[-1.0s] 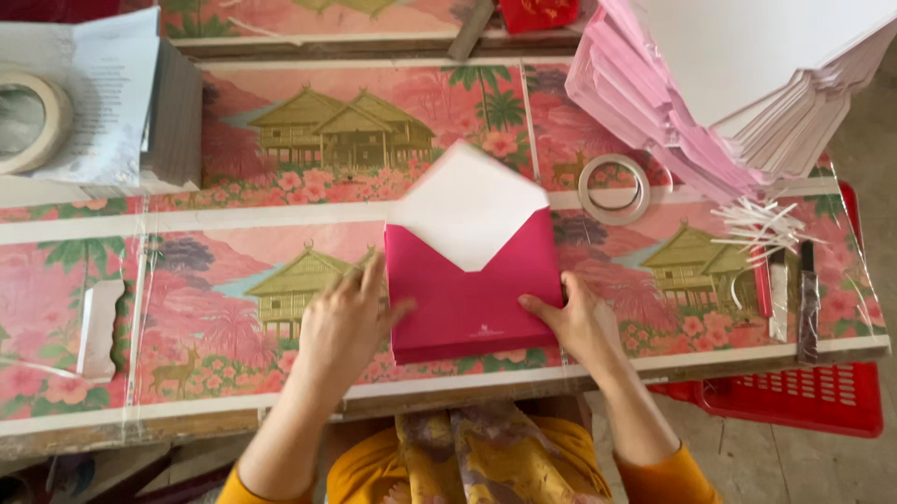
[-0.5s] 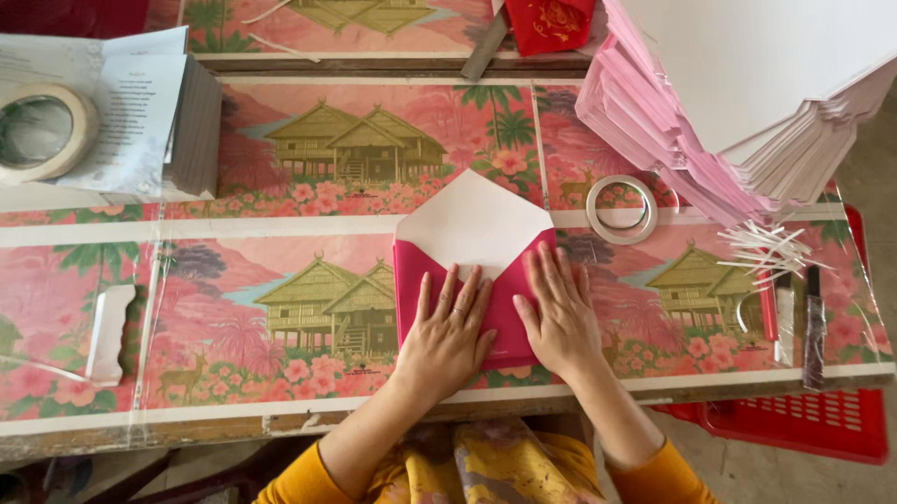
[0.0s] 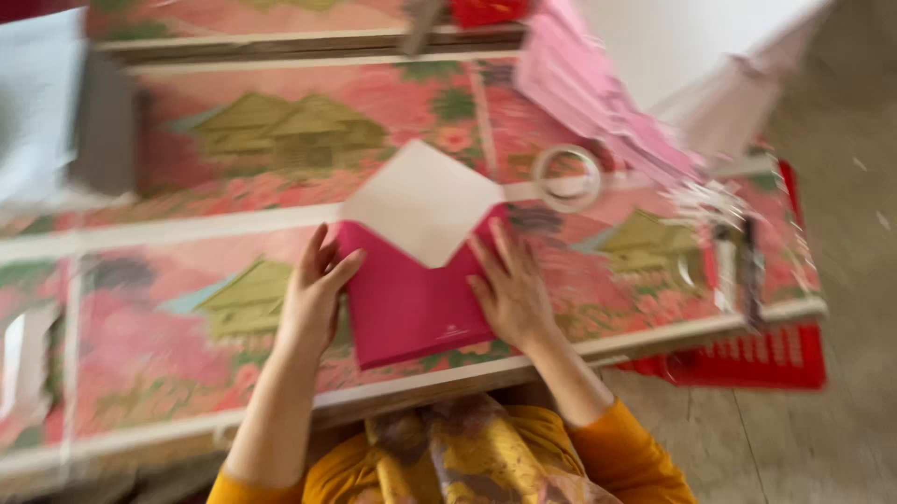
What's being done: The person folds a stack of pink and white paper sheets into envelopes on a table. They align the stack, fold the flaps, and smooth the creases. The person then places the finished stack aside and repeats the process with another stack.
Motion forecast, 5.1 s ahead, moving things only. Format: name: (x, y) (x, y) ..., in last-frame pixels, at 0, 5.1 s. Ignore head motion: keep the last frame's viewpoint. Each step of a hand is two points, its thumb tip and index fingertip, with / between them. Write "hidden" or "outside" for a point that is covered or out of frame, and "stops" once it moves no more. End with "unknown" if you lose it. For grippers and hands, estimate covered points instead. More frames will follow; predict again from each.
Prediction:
left hand: (364, 251)/(325, 224) outside

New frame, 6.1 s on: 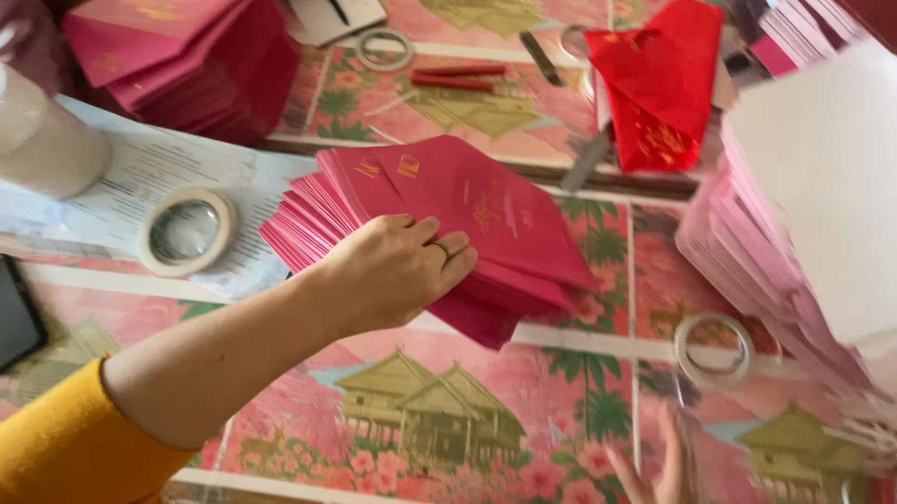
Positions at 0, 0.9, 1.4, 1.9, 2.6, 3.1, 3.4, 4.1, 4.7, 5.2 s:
stack of magenta and white envelope blanks with side flaps folded: (435, 231) (485, 413) outside outside outside (555, 481) (558, 433) (589, 461) (538, 430) (540, 462)
left hand: (437, 246)/(457, 233) (470, 444)/(482, 313) outside/(563, 472) (448, 448)/(473, 356) outside/(445, 394) outside/(468, 487) outside/(471, 395) outside/(462, 403) outside/(601, 400) (578, 486)/(577, 374)
right hand: (609, 438)/(672, 385) (586, 442)/(647, 334) outside/(736, 464) outside/(698, 439) outside/(683, 422) outside outside/(692, 390) outside/(717, 407) (647, 472)/(686, 402) (631, 493)/(687, 371)

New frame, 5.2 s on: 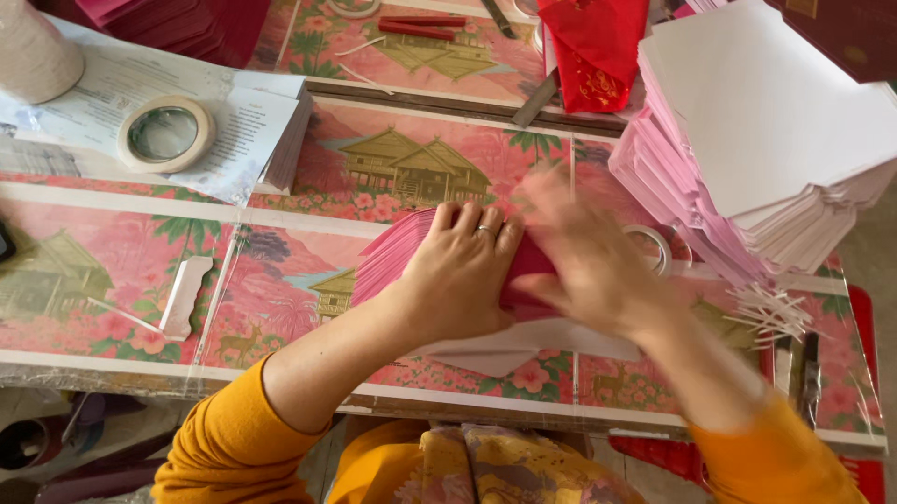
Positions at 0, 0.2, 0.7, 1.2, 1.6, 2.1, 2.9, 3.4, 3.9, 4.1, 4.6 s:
stack of magenta and white envelope blanks with side flaps folded: (484, 280) (489, 275) (543, 251) (505, 285) (500, 285) (497, 285) (497, 281) (507, 312) (486, 334) (487, 338) (503, 292)
left hand: (516, 310)/(514, 219) (504, 317)/(505, 232) (302, 255)/(253, 180) (455, 229)/(460, 161) (475, 250)/(470, 178) (498, 280)/(503, 238) (453, 239)/(413, 227) (468, 296)/(449, 254) (206, 305)/(216, 209) (504, 394)/(495, 244) (538, 343)/(528, 221)
right hand: (552, 287)/(584, 165) (507, 322)/(510, 188) (614, 272)/(629, 231) (553, 287)/(550, 287) (549, 304)/(551, 289) (535, 234)/(542, 193) (544, 269)/(581, 237) (571, 318)/(598, 277) (533, 377)/(535, 276) (526, 371)/(514, 284) (564, 341)/(630, 243)

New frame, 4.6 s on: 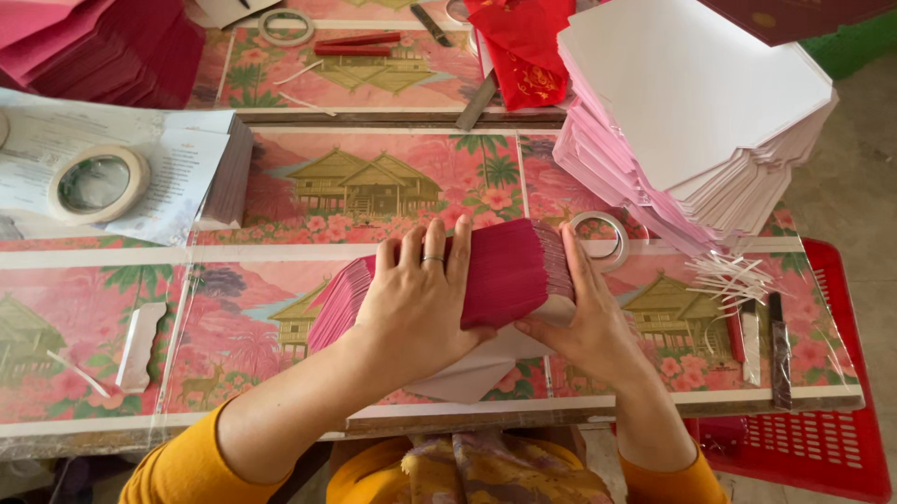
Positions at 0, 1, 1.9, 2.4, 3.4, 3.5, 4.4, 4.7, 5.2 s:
stack of magenta and white envelope blanks with side flaps folded: (448, 294) (448, 295) (474, 320) (443, 284) (430, 256) (434, 251) (433, 183) (434, 192) (443, 201)
left hand: (488, 340)/(462, 221) (482, 340)/(474, 243) (433, 301)/(406, 296) (353, 178)/(382, 204) (360, 202)/(357, 195) (378, 210)/(353, 176) (341, 157)/(346, 162) (378, 192)/(349, 178) (474, 268)/(477, 226)
right hand: (517, 334)/(565, 229) (511, 331)/(546, 266) (513, 261)/(522, 269) (487, 245)/(521, 210) (510, 182)/(506, 175) (513, 177)/(500, 178) (507, 125)/(505, 130) (479, 169)/(503, 157) (490, 231)/(507, 199)

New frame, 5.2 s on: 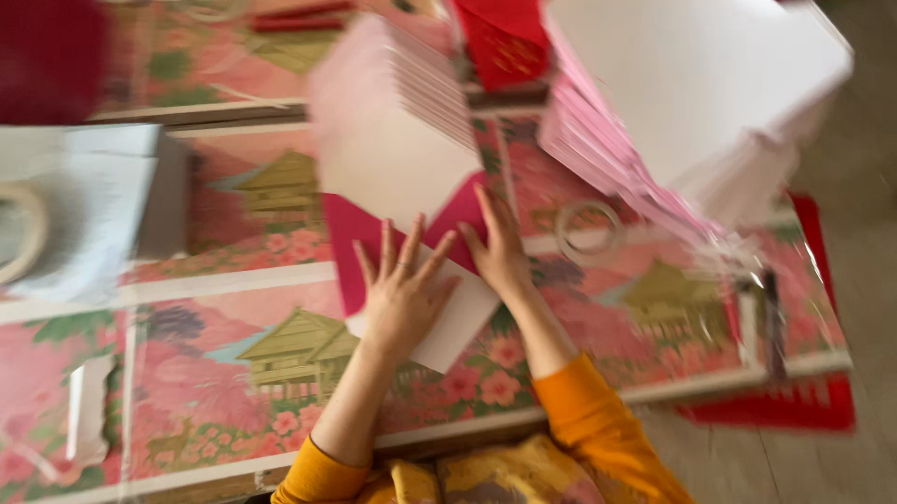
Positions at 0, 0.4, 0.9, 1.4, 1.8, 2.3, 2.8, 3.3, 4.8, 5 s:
stack of magenta and white envelope blanks with side flaps folded: (406, 203) (386, 188) (395, 205) (394, 204) (395, 207) (394, 207) (390, 212) (399, 219) (405, 251) (405, 252)
red stick-shaped tool: (732, 311) (726, 300) (718, 288) (578, 234) (412, 108) (420, 91) (363, 63) (367, 89) (532, 252) (532, 252)
left hand: (452, 277)/(448, 232) (442, 279)/(442, 241) (447, 253)/(436, 232) (451, 241)/(444, 197) (450, 246)/(444, 201) (449, 252)/(443, 207) (450, 266)/(444, 221) (457, 288)/(447, 247) (475, 345)/(448, 294) (475, 345)/(449, 294)
right hand: (462, 226)/(477, 189) (692, 288)/(694, 283) (720, 311)/(731, 305) (593, 252)/(593, 235) (415, 122)/(412, 112) (422, 105)/(416, 88) (369, 76)/(364, 62) (377, 102)/(377, 95) (457, 268)/(455, 244) (457, 268)/(454, 245)

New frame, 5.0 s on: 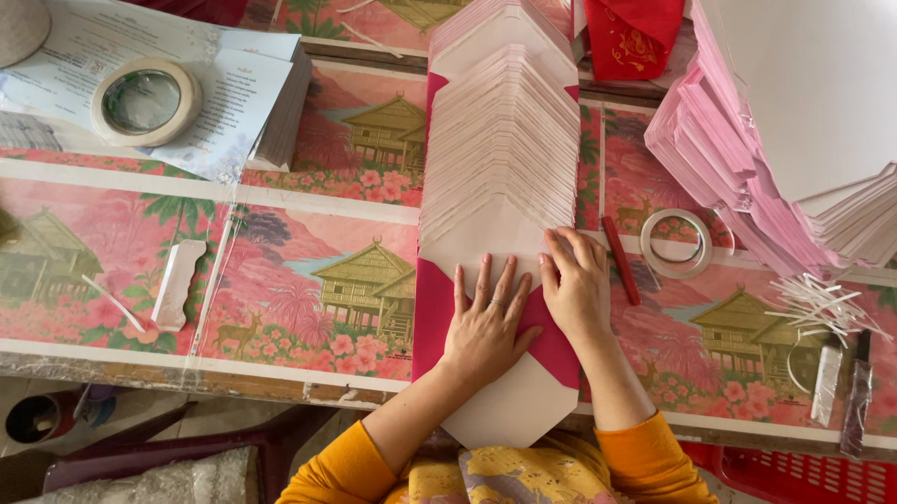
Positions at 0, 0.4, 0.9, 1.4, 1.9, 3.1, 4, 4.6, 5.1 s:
stack of magenta and white envelope blanks with side flaps folded: (498, 224) (499, 228) (500, 230) (500, 231) (502, 231) (502, 234) (491, 219) (499, 245) (502, 242)
left hand: (541, 332)/(529, 276) (542, 330)/(528, 278) (526, 326)/(520, 273) (524, 314)/(517, 274) (537, 323)/(529, 270) (526, 299)/(511, 246) (510, 294)/(507, 251) stops
right hand: (542, 254)/(547, 230) (539, 247)/(547, 225) (535, 241)/(546, 217) (535, 235)/(546, 213) (539, 225)/(547, 201) (535, 214)/(545, 193) (529, 216)/(536, 200) (535, 218)/(542, 198) (558, 193)/(563, 195)

